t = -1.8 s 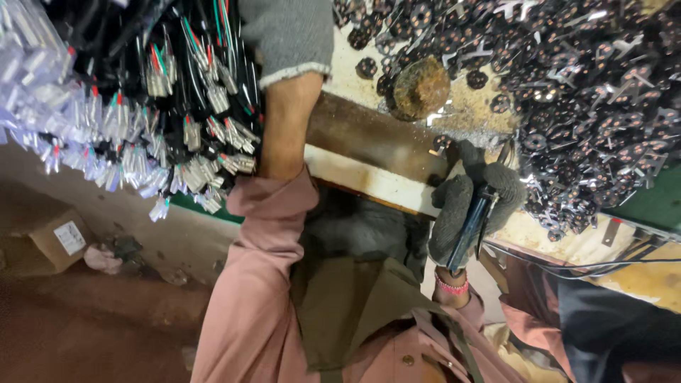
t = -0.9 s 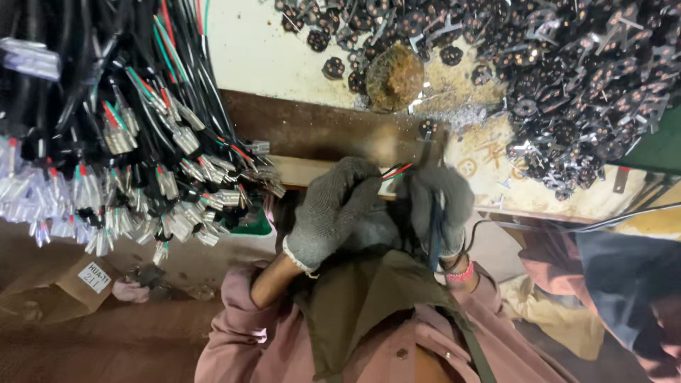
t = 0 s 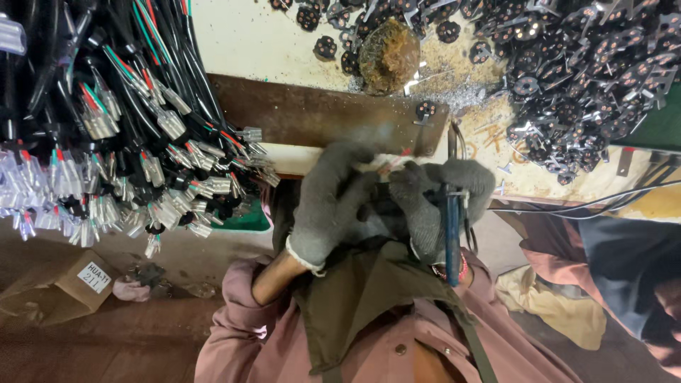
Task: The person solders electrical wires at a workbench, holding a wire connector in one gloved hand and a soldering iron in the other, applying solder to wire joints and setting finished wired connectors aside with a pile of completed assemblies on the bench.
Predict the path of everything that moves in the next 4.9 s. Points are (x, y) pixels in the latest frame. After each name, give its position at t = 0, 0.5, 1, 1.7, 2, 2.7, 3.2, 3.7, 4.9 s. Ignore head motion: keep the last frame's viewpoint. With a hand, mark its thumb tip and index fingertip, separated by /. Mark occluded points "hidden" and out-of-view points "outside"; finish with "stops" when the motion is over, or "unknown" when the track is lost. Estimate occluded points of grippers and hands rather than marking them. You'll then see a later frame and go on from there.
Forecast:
blue-handled soldering iron: (452, 207) (445, 202) (465, 186) (433, 178) (450, 204) (431, 207) (433, 202) (432, 203) (499, 197)
black cable with red and green wires: (381, 179) (380, 176) (391, 174) (380, 141) (384, 138) hidden hidden hidden hidden
round black contact disc: (426, 110) (426, 110) (426, 110) (397, 130) stops
left hand: (371, 180)/(372, 166) (370, 185)/(370, 174) (381, 175)/(375, 164) (373, 149)/(369, 139) (381, 151)/(378, 139) (392, 150)/(384, 136) (391, 154)/(388, 137) (392, 159)/(388, 137) (385, 149)/(389, 133)
right hand: (402, 182)/(433, 165) (400, 184)/(431, 154) (421, 158)/(459, 144) (401, 146)/(431, 131) (427, 186)/(431, 169) (410, 186)/(419, 176) (411, 185)/(419, 174) (407, 189)/(415, 176) (480, 175)/(482, 160)

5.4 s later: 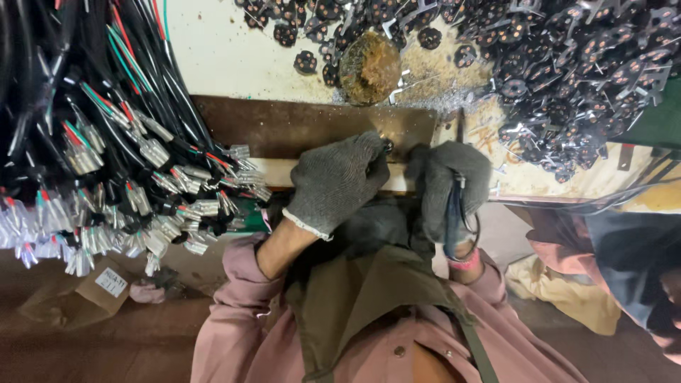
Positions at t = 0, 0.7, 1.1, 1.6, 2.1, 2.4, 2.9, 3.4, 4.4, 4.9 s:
blue-handled soldering iron: (456, 191) (455, 198) (445, 203) (452, 187) (468, 185) (461, 187) (430, 190) (428, 189) (445, 207) (427, 210)
black cable with red and green wires: hidden (392, 171) (375, 157) (387, 162) (324, 103) (336, 119) (383, 164) (386, 155) (385, 150) hidden
round black contact disc: (386, 146) (404, 147) (372, 125) (385, 130) (304, 69) (317, 92) (389, 148) (391, 152) (387, 149) (385, 146)
left hand: (381, 162)/(380, 150) (381, 175)/(378, 158) (370, 170)/(371, 157) (377, 172)/(374, 159) (337, 119)/(329, 114) (345, 130)/(340, 122) (367, 175)/(372, 159) (379, 175)/(380, 158) (377, 155)/(372, 150) (382, 167)/(377, 151)
right hand: (424, 168)/(436, 151) (397, 193)/(420, 172) (399, 176)/(429, 164) (401, 175)/(440, 148) (421, 162)/(467, 151) (415, 156)/(442, 148) (394, 164)/(398, 140) (388, 180)/(400, 144) (430, 184)/(429, 165) (402, 197)/(414, 185)

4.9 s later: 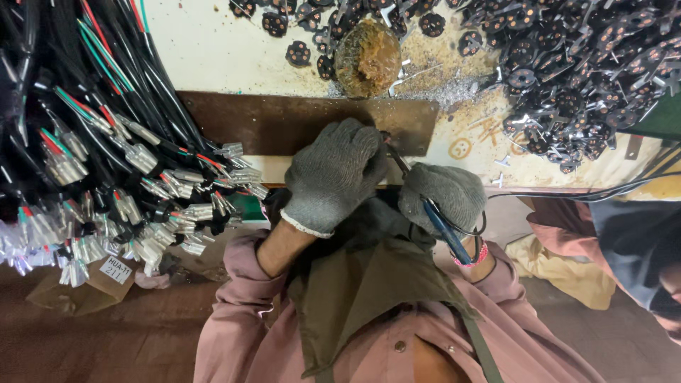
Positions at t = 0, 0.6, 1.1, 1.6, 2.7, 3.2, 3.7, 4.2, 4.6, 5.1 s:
blue-handled soldering iron: (428, 203) (431, 200) (423, 203) (432, 199) (483, 133) (451, 198) (453, 169) (456, 170) (463, 177) (437, 177)
black cable with red and green wires: hidden hidden hidden hidden hidden (365, 136) (367, 134) (371, 115) (391, 139) (361, 130)
round black contact disc: (385, 137) (385, 136) (386, 138) (386, 140) (367, 135) (369, 133) (368, 130) (377, 104) (399, 126) (364, 126)
round black contact disc: hidden hidden hidden hidden hidden (413, 129) (414, 124) (395, 149) (400, 133) (406, 117)
left hand: (381, 159)/(377, 143) (383, 157)/(379, 141) (382, 163)/(378, 142) (382, 162)/(379, 146) (362, 150)/(364, 135) (362, 146)/(364, 134) (363, 135)/(357, 137) (377, 171)/(377, 133) (394, 179)/(387, 156) (353, 153)/(360, 132)
right hand: (403, 190)/(415, 178) (405, 187)/(417, 171) (404, 192)/(410, 173) (405, 191)/(413, 173) (437, 101)/(456, 89) (415, 149)/(425, 148) (410, 141)/(427, 129) (408, 146)/(434, 129) (410, 159)/(429, 143) (419, 161)/(424, 158)

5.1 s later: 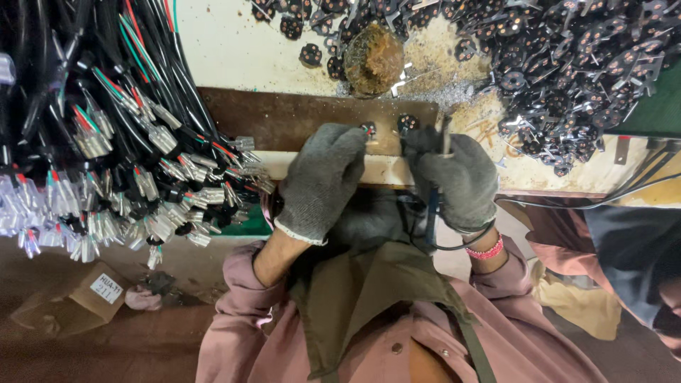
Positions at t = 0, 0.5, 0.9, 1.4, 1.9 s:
blue-handled soldering iron: (437, 181) (419, 175) (489, 169) (470, 162) (478, 165)
black cable with red and green wires: (365, 134) (369, 159) (561, 11) hidden hidden
left hand: (358, 156)/(364, 135) (356, 181)/(356, 154) (456, 170)/(471, 130) (118, 42)/(110, 37) (295, 186)/(290, 166)
right hand: (419, 166)/(424, 163) (388, 152)/(415, 142) (436, 148)/(440, 148) (445, 140)/(462, 134) (473, 136)/(456, 125)

